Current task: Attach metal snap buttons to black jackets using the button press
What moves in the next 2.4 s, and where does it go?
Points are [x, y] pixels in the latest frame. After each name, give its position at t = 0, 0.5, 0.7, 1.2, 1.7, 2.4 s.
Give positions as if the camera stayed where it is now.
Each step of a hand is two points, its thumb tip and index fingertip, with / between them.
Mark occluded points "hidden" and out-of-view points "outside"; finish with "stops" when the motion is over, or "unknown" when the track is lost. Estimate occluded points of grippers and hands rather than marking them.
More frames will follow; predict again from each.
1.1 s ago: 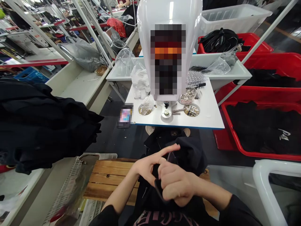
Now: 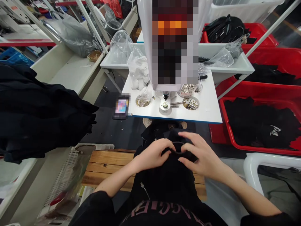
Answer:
black jacket: [168, 168] [165, 164] [165, 164] [168, 160] stops
left hand: [171, 153]/[177, 153] [175, 152]/[177, 140] [178, 150]/[177, 143] [174, 138]/[173, 143] [174, 139]/[174, 143] [170, 137]/[166, 144]
right hand: [184, 157]/[181, 153] [180, 147]/[178, 144] [181, 146]/[180, 144] [183, 139]/[183, 140] [186, 136]/[185, 144] [178, 137]/[177, 143]

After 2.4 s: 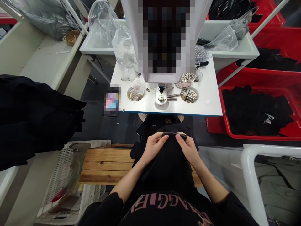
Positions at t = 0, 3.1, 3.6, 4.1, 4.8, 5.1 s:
black jacket: [167, 160] [163, 155] [163, 154] [165, 153] [159, 142] [159, 136]
small white chalk piece: [207, 101] [171, 127] [171, 126] [204, 109] [208, 104] [208, 104]
right hand: [177, 135]/[175, 141] [175, 129]/[172, 128] [175, 128]/[173, 127] [205, 108]/[206, 107] [171, 120]/[166, 117] [169, 106]/[166, 105]

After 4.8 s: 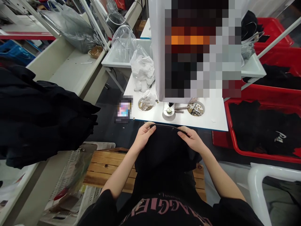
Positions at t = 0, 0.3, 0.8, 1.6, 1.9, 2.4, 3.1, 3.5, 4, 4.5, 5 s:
black jacket: [166, 154] [166, 147] [167, 139] [166, 138] [167, 140] [167, 140] [167, 143] [166, 144] [166, 151] [168, 158] [167, 153]
left hand: [157, 127]/[156, 126] [164, 121]/[164, 120] [164, 109]/[164, 111] [163, 108]/[164, 108] [165, 109]/[165, 107] [169, 111]/[166, 111] [169, 112]/[168, 108] [169, 112]/[168, 108] [162, 122]/[165, 119] [165, 147]/[167, 147] [168, 149]/[170, 149]
right hand: [178, 133]/[173, 130] [176, 120]/[173, 119] [173, 109]/[173, 106] [173, 106]/[172, 99] [173, 109]/[171, 105] [173, 110]/[173, 114] [173, 110]/[172, 110] [173, 110]/[172, 110] [174, 126]/[175, 121] [182, 149]/[181, 150] [181, 152]/[180, 152]

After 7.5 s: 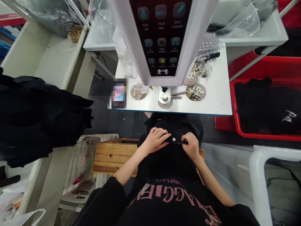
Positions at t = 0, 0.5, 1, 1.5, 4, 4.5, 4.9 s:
left hand: [167, 142]/[169, 136] [170, 141]/[168, 144] [170, 141]/[169, 144] [170, 144]/[179, 135] [149, 128]/[149, 126] [174, 153]/[173, 139] [169, 141]/[168, 140]
right hand: [186, 140]/[182, 142] [187, 141]/[182, 142] [188, 137]/[183, 139] [182, 147]/[177, 144] [157, 150]/[156, 139] [189, 156]/[196, 140] [195, 147]/[194, 146]

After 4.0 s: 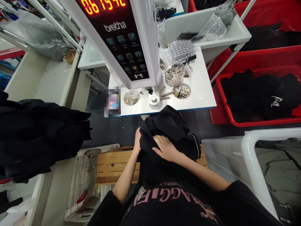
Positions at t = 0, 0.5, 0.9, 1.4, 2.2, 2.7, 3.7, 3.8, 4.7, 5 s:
black jacket: [168, 141] [169, 145] [170, 146] [166, 144] [167, 146] [161, 146] [158, 151] [158, 151] [161, 144] [162, 143]
left hand: [144, 130]/[145, 128] [168, 147]/[166, 135] [163, 138]/[163, 138] [148, 126]/[148, 121] [153, 134]/[156, 134] [154, 139]/[158, 142] [169, 135]/[171, 133] [170, 134]/[174, 130] [164, 122]/[162, 121] [165, 121]/[164, 121]
right hand: [153, 148]/[151, 138] [184, 150]/[189, 134] [188, 141]/[188, 140] [188, 133]/[194, 121] [199, 158]/[197, 159] [194, 136]/[193, 120] [185, 144]/[180, 138] [183, 142]/[184, 141] [176, 122]/[174, 120] [176, 126]/[175, 124]

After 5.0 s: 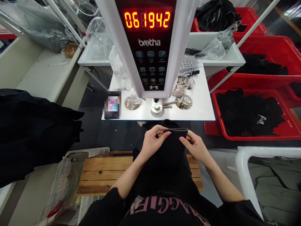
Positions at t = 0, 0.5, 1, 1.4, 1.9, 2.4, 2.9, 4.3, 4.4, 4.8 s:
black jacket: [166, 154] [167, 155] [163, 154] [164, 156] [164, 156] [164, 156] [159, 155] [157, 152] stops
small white chalk piece: [202, 111] [204, 115] [201, 113] [174, 128] [173, 128] [172, 128] [171, 130] [195, 111] stops
left hand: [170, 132]/[168, 132] [162, 132]/[159, 132] [159, 130]/[158, 131] [160, 132]/[159, 132] [160, 131]/[159, 132] [160, 131]/[159, 132] [158, 131]/[158, 131] [152, 131]/[154, 131] stops
right hand: [181, 138]/[178, 136] [201, 116]/[201, 111] [201, 114]/[202, 112] [178, 131]/[176, 129] [178, 131]/[176, 128] [178, 131]/[175, 128] [175, 133]/[173, 130] [199, 110]/[198, 108] [195, 110]/[194, 107] [172, 108]/[171, 101]

